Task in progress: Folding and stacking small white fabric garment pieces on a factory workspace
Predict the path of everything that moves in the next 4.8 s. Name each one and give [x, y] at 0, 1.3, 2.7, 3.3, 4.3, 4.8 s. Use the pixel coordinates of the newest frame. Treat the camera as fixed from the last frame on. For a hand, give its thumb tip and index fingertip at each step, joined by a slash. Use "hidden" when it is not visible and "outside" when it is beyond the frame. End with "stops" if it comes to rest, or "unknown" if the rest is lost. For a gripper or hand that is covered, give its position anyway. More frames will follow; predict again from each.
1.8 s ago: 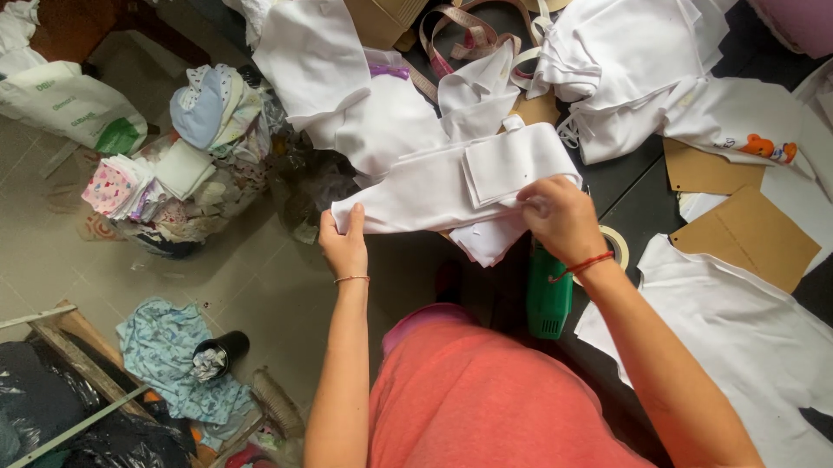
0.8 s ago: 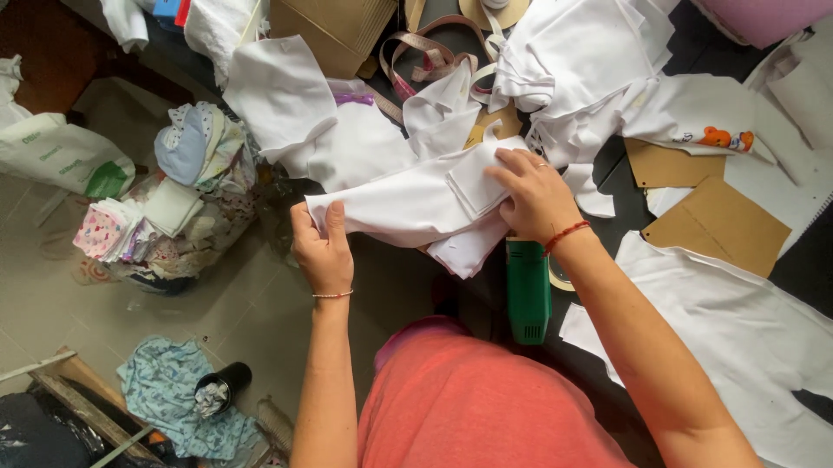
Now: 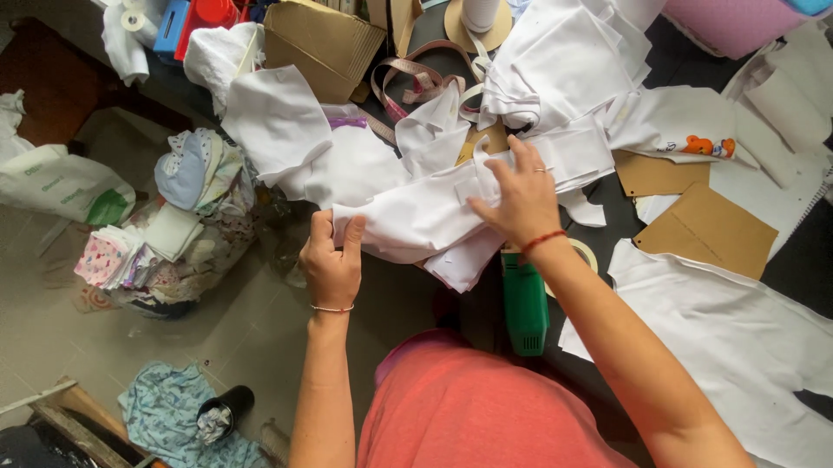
white romper fabric panel: [436, 211] [483, 149] outside [740, 369] [749, 372] [759, 374]
left hand: [358, 217]/[343, 224] [435, 106]/[401, 106] outside [644, 274]/[635, 269] [637, 369]/[610, 363] [669, 410]/[659, 431]
right hand: [474, 199]/[489, 165] [562, 171]/[561, 139] outside outside outside outside

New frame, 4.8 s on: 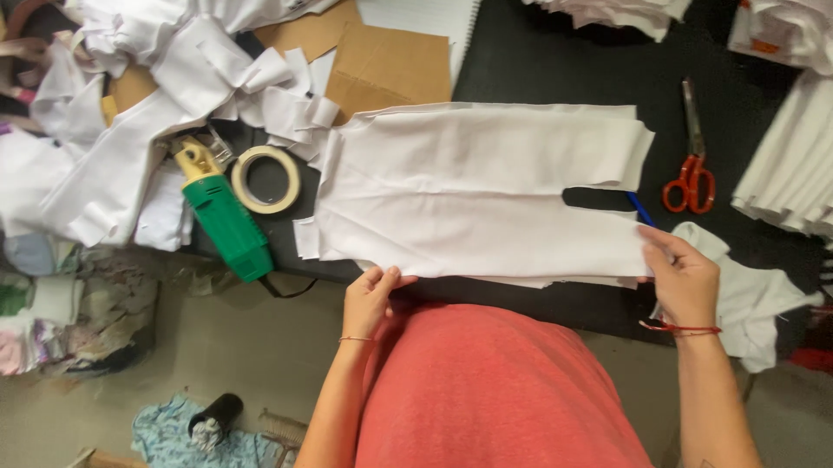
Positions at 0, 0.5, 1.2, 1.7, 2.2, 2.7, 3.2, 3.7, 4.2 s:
left hand: [396, 267]/[383, 293] [317, 244]/[316, 249] [305, 247]/[302, 250] [313, 247]/[306, 250] [311, 247]/[306, 250] [307, 248]/[301, 251] [308, 254]/[293, 249] [397, 209]/[384, 174] [316, 151]/[299, 141]
right hand: [647, 248]/[644, 229] [645, 243]/[641, 227] [628, 250]/[643, 223] [606, 254]/[626, 223] [639, 234]/[657, 219] [633, 235]/[652, 218] [627, 242]/[651, 228] [610, 176]/[619, 149] [609, 153]/[625, 141]

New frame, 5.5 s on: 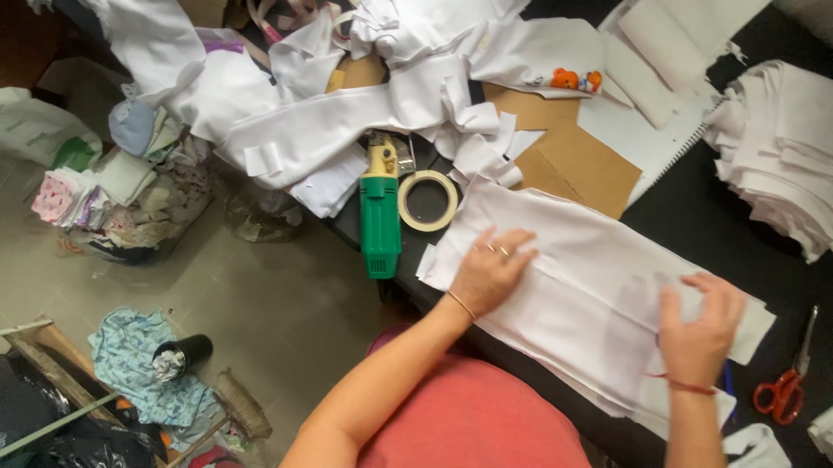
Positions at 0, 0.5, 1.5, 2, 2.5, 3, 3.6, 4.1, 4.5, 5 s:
white dome-shaped fabric piece: [154, 45] [154, 45] [167, 44] [323, 172] [417, 223] [294, 58] [316, 54] [291, 71] stops
purple tracing wheel: [224, 47] [224, 47] [224, 47] [224, 47] [224, 47] [224, 47] [214, 50] [287, 3] [304, 10] [304, 10]
white dome-shaped fabric piece: hidden hidden hidden [167, 76] [167, 76] [200, 86] [190, 79] outside [272, 129] [551, 328]
left hand: [523, 257]/[534, 252] [305, 182]/[312, 172] [165, 75]/[168, 73] [258, 122]/[274, 129] [211, 146]/[215, 149] [185, 116]/[188, 126] [181, 111]/[181, 123] outside/[37, 5] [207, 140]/[210, 147] [528, 271]/[516, 265]
right hand: [672, 292]/[685, 281] [490, 257]/[510, 231] [345, 216]/[341, 199] [291, 164]/[285, 149] [403, 221]/[404, 211] [283, 59]/[285, 41] [221, 47]/[208, 33] [261, 11]/outside [282, 147]/[304, 99] [603, 354]/[628, 334]

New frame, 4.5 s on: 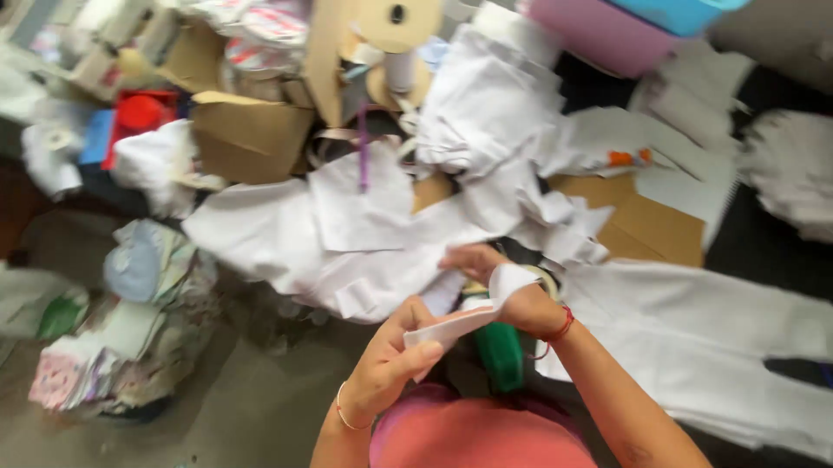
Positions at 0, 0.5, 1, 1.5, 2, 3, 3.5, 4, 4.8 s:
white dome-shaped fabric piece: [475, 309] [758, 411] [806, 377] stops
small white fabric strip: hidden [632, 266] [624, 263] [670, 277] [692, 323] [714, 364] [719, 354] [713, 353] [695, 349]
left hand: [438, 346]/[423, 345] [701, 362]/[679, 356] [596, 268]/[595, 258] [653, 278]/[642, 275] [662, 341]/[646, 305] [684, 362]/[670, 352] [683, 348]/[683, 324] [682, 339]/[683, 323] [558, 262]/[585, 240]
right hand: [459, 313]/[449, 254] [768, 412]/[777, 384] [737, 373]/[735, 350] [691, 336]/[693, 301] [694, 324]/[689, 314] [715, 371]/[702, 358] [712, 361]/[721, 354] [704, 368]/[709, 356] [694, 366]/[696, 359]

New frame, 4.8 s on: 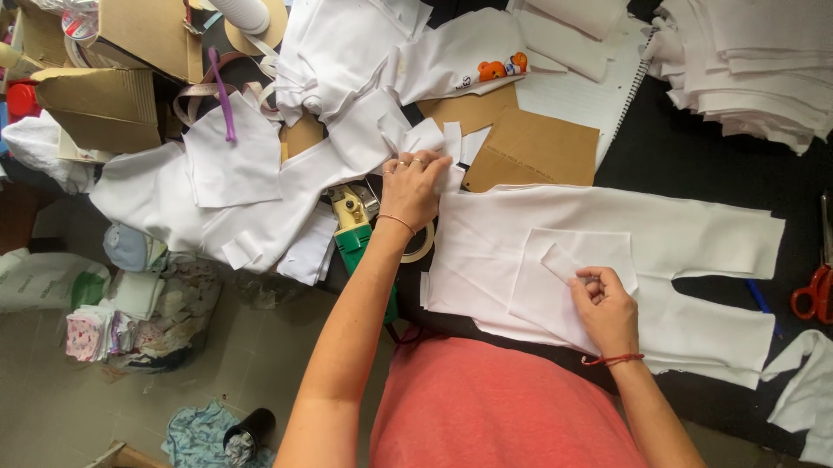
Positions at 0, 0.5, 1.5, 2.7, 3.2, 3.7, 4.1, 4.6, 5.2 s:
white fabric rectangle: [367, 133] [367, 133] [426, 137] [569, 275] stops
long white fabric strip: hidden hidden hidden [436, 170] [436, 170] [436, 170] [438, 169] [454, 127] [578, 232]
left hand: [430, 189]/[449, 162] [427, 177]/[425, 172] [415, 114]/[407, 114] [496, 259]/[496, 243] [431, 188]/[427, 183] [411, 167]/[415, 152] [435, 174]/[426, 164] [469, 121]/[455, 124] [559, 232]/[564, 174]
right hand: [575, 284]/[580, 277] [585, 283]/[587, 274] [587, 279]/[590, 268] [606, 288]/[615, 259] [624, 278]/[628, 258] [624, 278]/[631, 259] [617, 273]/[621, 254] [617, 265]/[619, 247] [545, 264]/[560, 239]

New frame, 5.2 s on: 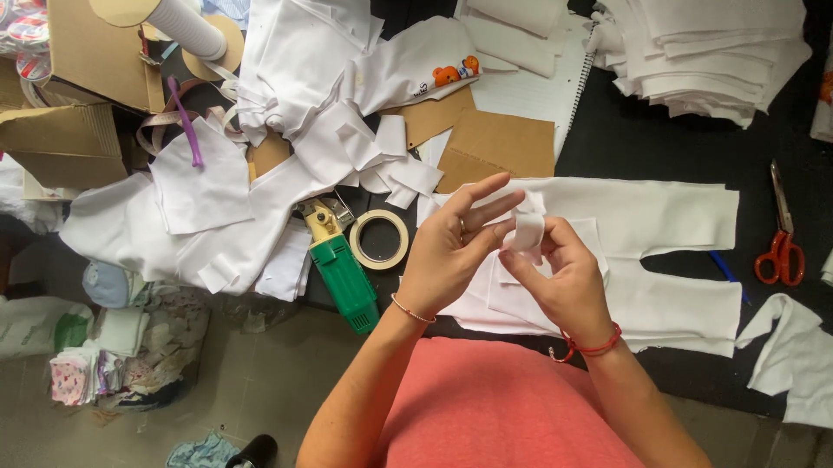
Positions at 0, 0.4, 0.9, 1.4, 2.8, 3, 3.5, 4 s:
long white fabric strip: [527, 225] [519, 231] [527, 243] [547, 237] [556, 291] [549, 281] [548, 295] [550, 280]
left hand: [507, 227]/[506, 172] [514, 246]/[505, 241] [510, 260]/[508, 245] [518, 236]/[511, 230] [528, 279]/[531, 274] [533, 283]/[533, 279] [533, 292]/[555, 289] [509, 285]/[517, 282]
right hand: [503, 259]/[515, 234] [520, 246]/[502, 238] [546, 246]/[544, 235] [578, 254]/[577, 244] [569, 271]/[569, 253] [555, 285]/[569, 239] [556, 277]/[558, 261] [604, 266]/[617, 258]

